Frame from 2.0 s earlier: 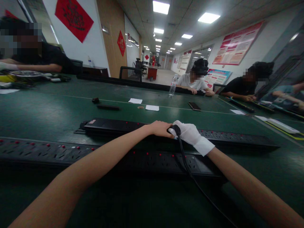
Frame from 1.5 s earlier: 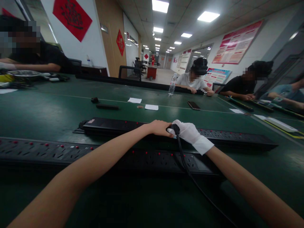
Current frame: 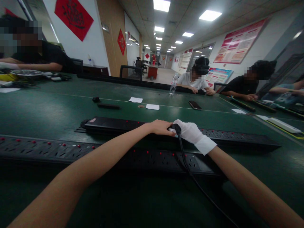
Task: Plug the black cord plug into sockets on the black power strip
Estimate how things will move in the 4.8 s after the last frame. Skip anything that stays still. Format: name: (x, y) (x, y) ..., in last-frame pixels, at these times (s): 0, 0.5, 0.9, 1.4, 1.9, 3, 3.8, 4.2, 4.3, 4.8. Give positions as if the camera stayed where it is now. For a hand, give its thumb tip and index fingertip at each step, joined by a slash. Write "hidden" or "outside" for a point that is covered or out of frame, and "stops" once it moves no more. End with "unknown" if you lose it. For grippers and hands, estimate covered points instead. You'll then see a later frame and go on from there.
black plug with cord: (177, 129) (178, 129) (177, 128) (177, 128) (178, 129) (177, 128) (178, 128) (179, 128) (183, 125) (168, 121)
left hand: (177, 136)/(173, 127) (176, 135)/(174, 127) (176, 135)/(174, 127) (176, 134)/(173, 127) (176, 134)/(174, 127) (176, 135)/(173, 127) (176, 136)/(175, 126) (169, 140)/(174, 124) (166, 140)/(172, 124) (159, 138)/(167, 128)
right hand: (173, 130)/(176, 126) (173, 130)/(177, 126) (172, 130)/(176, 126) (173, 129)/(177, 126) (174, 129)/(177, 126) (173, 130)/(176, 126) (172, 127)/(176, 126) (175, 123)/(178, 124) (179, 120)/(180, 120) (164, 117)/(166, 120)

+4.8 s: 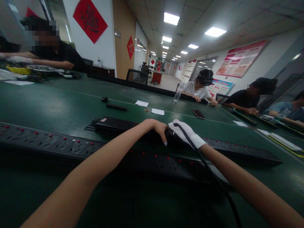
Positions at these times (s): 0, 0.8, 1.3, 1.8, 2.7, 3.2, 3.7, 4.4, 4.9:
black plug with cord: (175, 127) (169, 132) stops
right hand: (171, 123)/(172, 127) (166, 129)/(171, 129) (167, 131)/(168, 126) stops

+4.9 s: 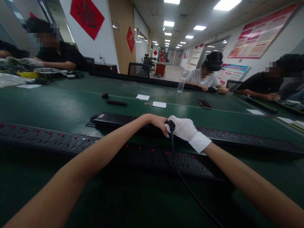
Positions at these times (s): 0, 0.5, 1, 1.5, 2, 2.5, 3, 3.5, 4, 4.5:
black plug with cord: (171, 125) (171, 125) (171, 125) (171, 125) (171, 125) (172, 125) (172, 124) (175, 125) (179, 115) (163, 113)
left hand: (166, 136)/(175, 126) (166, 135)/(174, 127) (166, 135)/(175, 126) (166, 136)/(175, 127) (166, 135)/(175, 127) (166, 136)/(175, 127) (166, 136)/(176, 126) (159, 135)/(172, 126) (151, 131)/(158, 127) unknown
right hand: (167, 124)/(170, 121) (167, 124)/(170, 121) (167, 124)/(170, 121) (167, 124)/(170, 121) (167, 124)/(171, 121) (167, 124)/(171, 121) (167, 123)/(170, 121) (169, 120)/(172, 122) (177, 105)/(176, 112) (156, 113)/(158, 111)

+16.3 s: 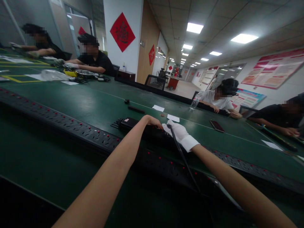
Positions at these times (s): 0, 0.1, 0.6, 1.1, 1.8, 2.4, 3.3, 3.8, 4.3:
black plug with cord: (169, 127) (167, 127) (166, 130) (165, 135) stops
right hand: (164, 127)/(166, 123) (163, 127)/(166, 124) (162, 128)/(165, 128) (161, 131)/(164, 129) stops

